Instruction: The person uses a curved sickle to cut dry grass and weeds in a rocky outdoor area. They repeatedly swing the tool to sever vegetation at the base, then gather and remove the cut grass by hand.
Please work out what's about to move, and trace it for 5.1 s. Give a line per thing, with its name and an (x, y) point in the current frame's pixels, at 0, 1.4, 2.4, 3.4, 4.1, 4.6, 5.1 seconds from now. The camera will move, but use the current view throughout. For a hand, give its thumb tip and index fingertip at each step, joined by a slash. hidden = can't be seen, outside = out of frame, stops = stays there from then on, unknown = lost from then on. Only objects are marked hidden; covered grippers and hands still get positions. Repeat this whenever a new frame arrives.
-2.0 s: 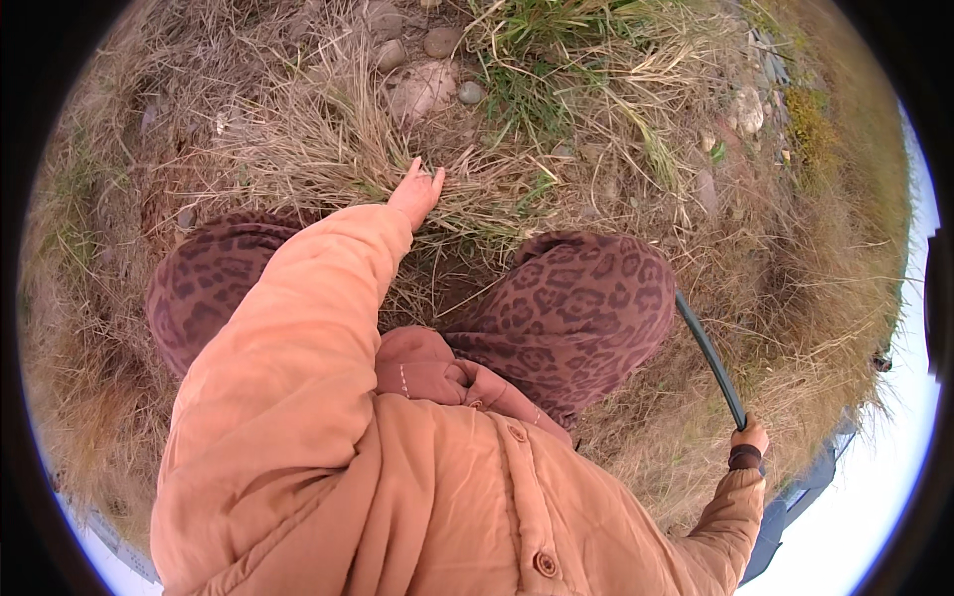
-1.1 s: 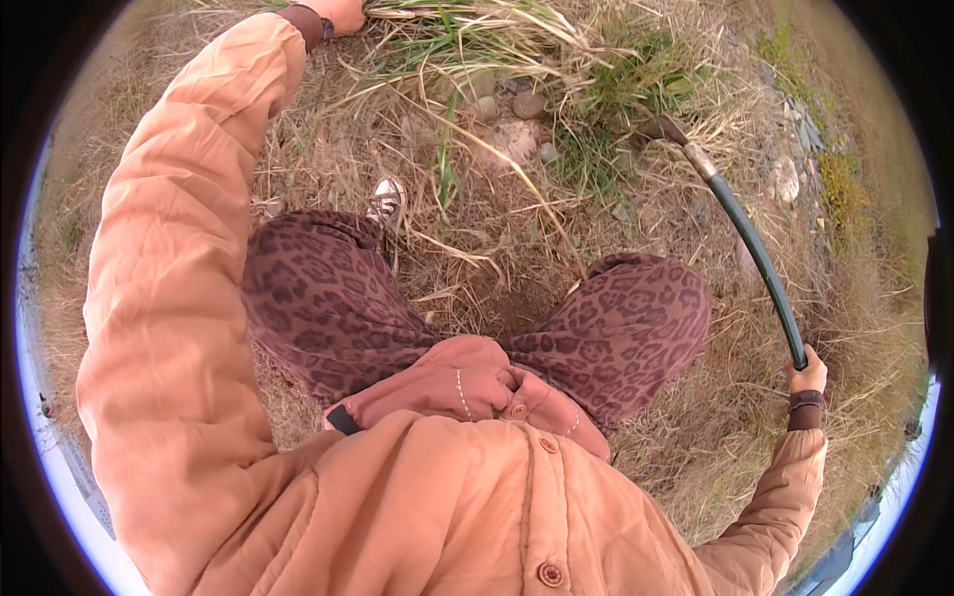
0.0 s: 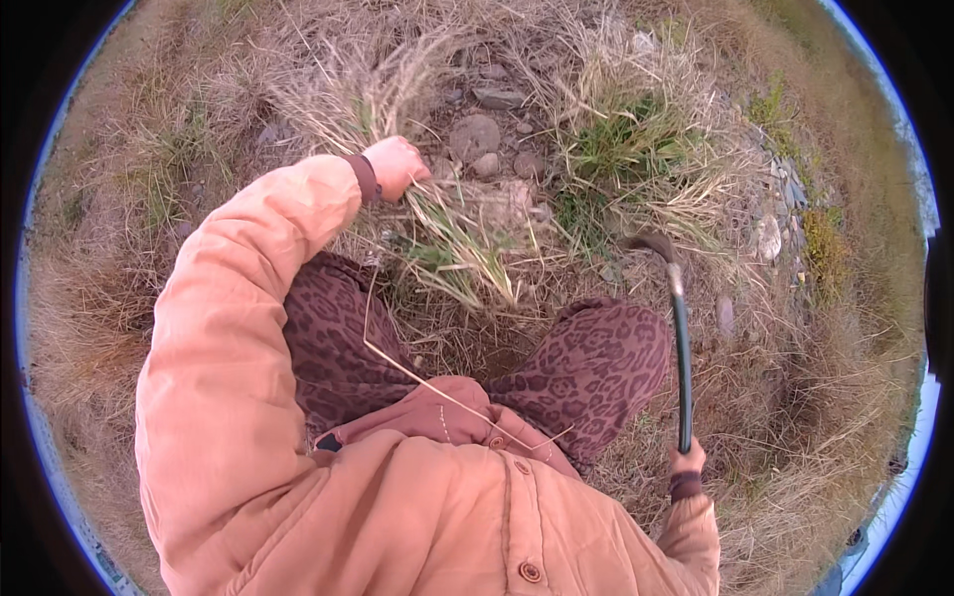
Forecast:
sickle with long green handle: (681, 328) (601, 64) (757, 309) (822, 325) (592, 316) (782, 304) (529, 95)
bundle of cut green and dry grass: (410, 182) (172, 139) (236, 41) hidden hidden hidden hidden
left hand: (394, 182)/(410, 177) (144, 142)/(152, 117) (203, 32)/(218, 10) unknown
right hand: (670, 444)/(680, 437) (617, 196)/(624, 185) (754, 444)/(759, 437) (808, 465)/(815, 455) (755, 342)/(759, 332) (871, 360)/(873, 348) (682, 158)/(695, 150)

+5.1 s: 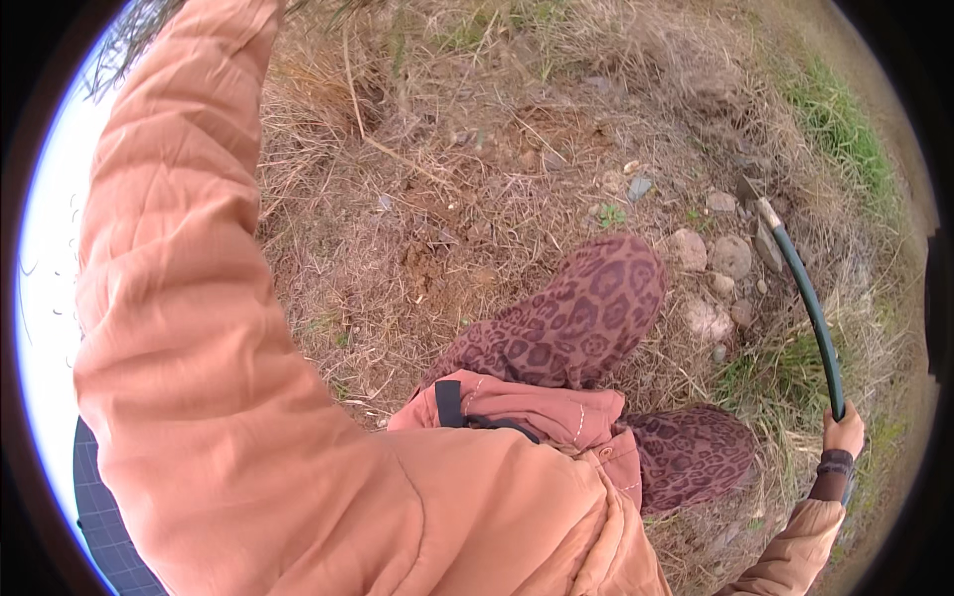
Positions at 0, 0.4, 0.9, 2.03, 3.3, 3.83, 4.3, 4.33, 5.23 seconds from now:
sickle with long green handle: (802, 283) (764, 189) (700, 218) (747, 342) (680, 532) (687, 543) (756, 483) (757, 481) (774, 481)
bundle of cut green and dry grass: (298, 7) (198, 212) (231, 428) hidden hidden hidden hidden hidden hidden
left hand: outside (174, 209)/(178, 195) (210, 431)/(216, 418) (525, 296)/(510, 290) (761, 438)/(763, 427) (743, 421)/(744, 411) (743, 423)/(745, 415) (742, 424)/(745, 416) (775, 357)/(777, 360)
right hand: (832, 410)/(841, 413) (765, 326)/(770, 335) (725, 335)/(733, 333) (754, 426)/(766, 426) (632, 530)/(625, 539) (661, 529)/(650, 539) (699, 498)/(701, 504) (701, 499)/(703, 505) (706, 515)/(706, 521)

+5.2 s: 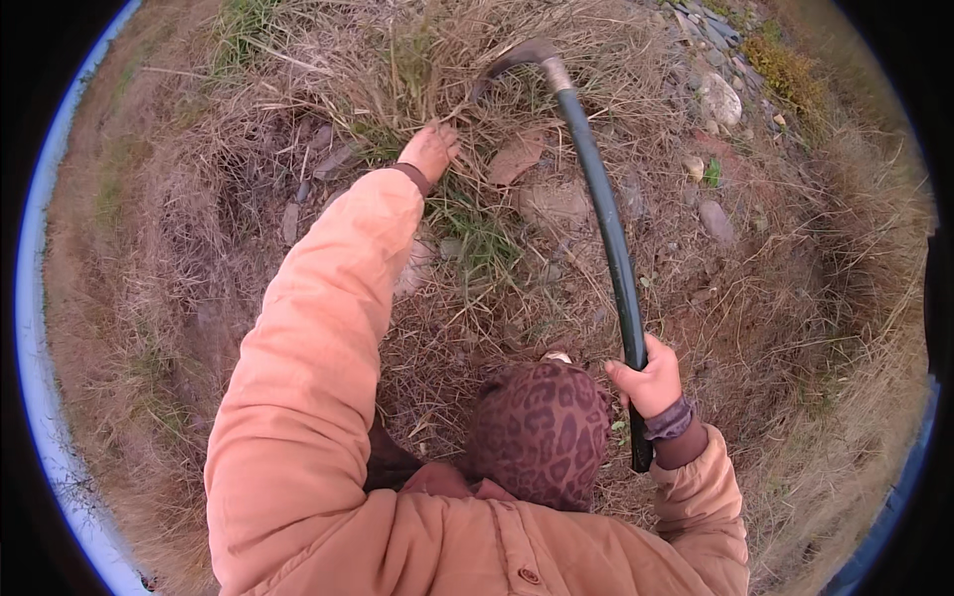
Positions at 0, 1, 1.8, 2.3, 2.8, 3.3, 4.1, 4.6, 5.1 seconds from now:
sickle with long green handle: (605, 209) (553, 250) (540, 241) (545, 246) (544, 234) (556, 266) (550, 249) (548, 262) (545, 298)
left hand: (443, 157)/(453, 148) (411, 185)/(422, 180) (433, 171)/(459, 153) (397, 203)/(399, 201) (403, 213)/(403, 212) (382, 212)/(381, 210) (387, 212)/(385, 212) (384, 217)/(387, 213) (384, 220)/(388, 216)
right hand: (612, 360)/(625, 353) (573, 364)/(581, 354) (564, 354)/(570, 343) (580, 367)/(591, 355) (574, 338)/(585, 327) (569, 381)/(580, 374) (562, 353)/(569, 343) (564, 374)/(568, 363) (564, 404)/(567, 390)

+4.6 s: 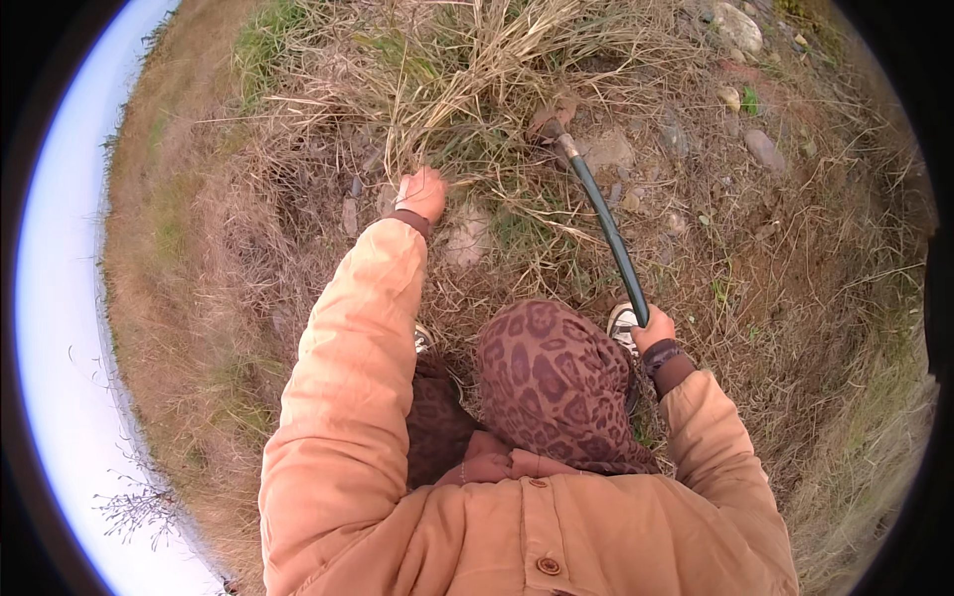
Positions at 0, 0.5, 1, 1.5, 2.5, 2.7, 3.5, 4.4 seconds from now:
sickle with long green handle: (604, 213) (607, 250) (593, 221) (640, 244) (633, 253) (603, 179) (621, 241) (625, 253)
right hand: (636, 327)/(639, 315) (639, 359)/(640, 344) (619, 322)/(623, 311) (664, 379)/(671, 366) (657, 377)/(665, 364) (632, 296)/(641, 286) (648, 354)/(658, 339) (646, 371)/(657, 358)

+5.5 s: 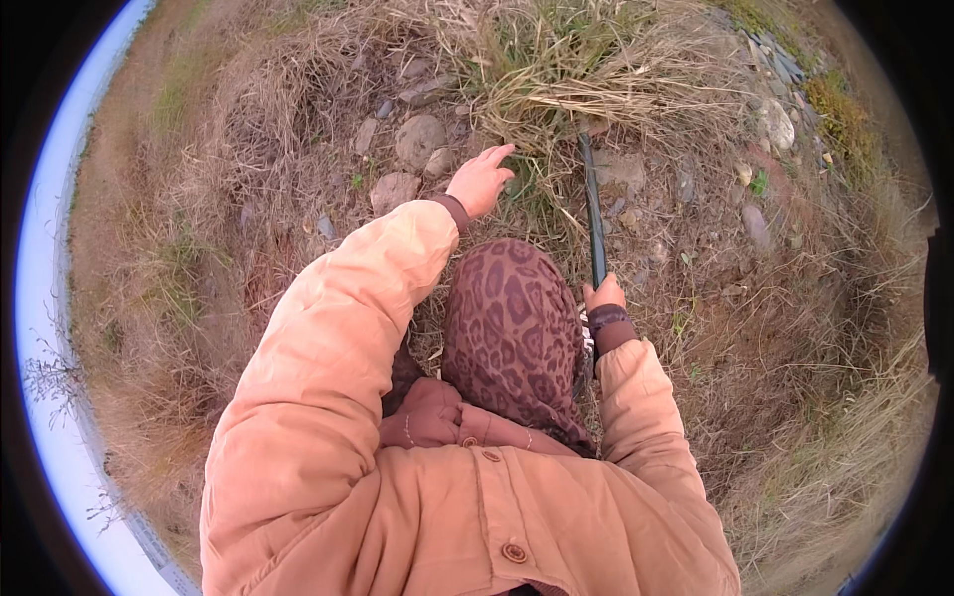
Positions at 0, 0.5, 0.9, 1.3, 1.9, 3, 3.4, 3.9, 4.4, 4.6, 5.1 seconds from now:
sickle with long green handle: (592, 201) (630, 214) (643, 318) (567, 187) (543, 182) (566, 168) (616, 210) (604, 203) (612, 212) (595, 178) (601, 201)
left hand: (499, 185)/(511, 175) (517, 206)/(521, 205) (526, 235)/(528, 238) (539, 225)/(542, 227) (551, 220)/(567, 228) (536, 223)/(553, 229) (530, 226)/(545, 232) stops
right hand: (584, 299)/(603, 296) (613, 337)/(623, 334) (650, 428)/(660, 423) (647, 279)/(652, 267) (634, 282)/(646, 266) (646, 283)/(656, 272) (664, 340)/(676, 326) (667, 310)/(675, 296) (664, 313)/(674, 303) (645, 295)/(658, 279) (657, 318)/(664, 305)

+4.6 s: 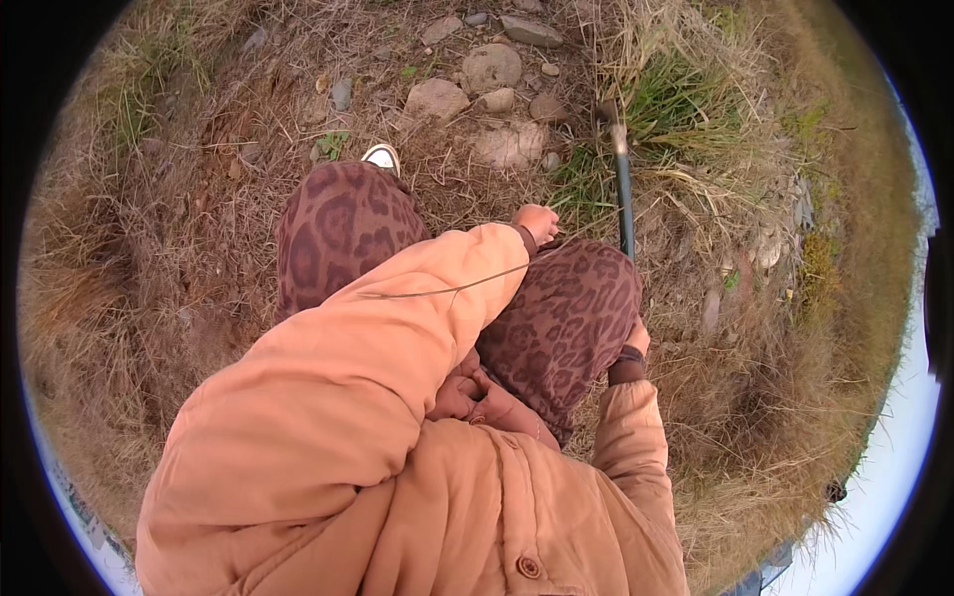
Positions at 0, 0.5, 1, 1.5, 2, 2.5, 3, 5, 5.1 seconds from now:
sickle with long green handle: (625, 201) (616, 221) (615, 220) (618, 213) (642, 149) (642, 195) (620, 241) (646, 287) (654, 278)
left hand: (549, 208)/(554, 218) (545, 207)/(552, 220) (548, 211)/(556, 220) (551, 212)/(556, 220) (548, 209)/(554, 217) (549, 210)/(554, 219) (550, 214)/(551, 220) (623, 168)/(581, 131) (626, 169)/(587, 128)
right hand: (614, 317)/(628, 309) (613, 340)/(622, 332) (614, 327)/(625, 329) (619, 315)/(627, 318) (624, 275)/(634, 278) (615, 306)/(623, 305) (585, 372)/(593, 371) (597, 344)/(598, 341) (598, 350)/(600, 349)

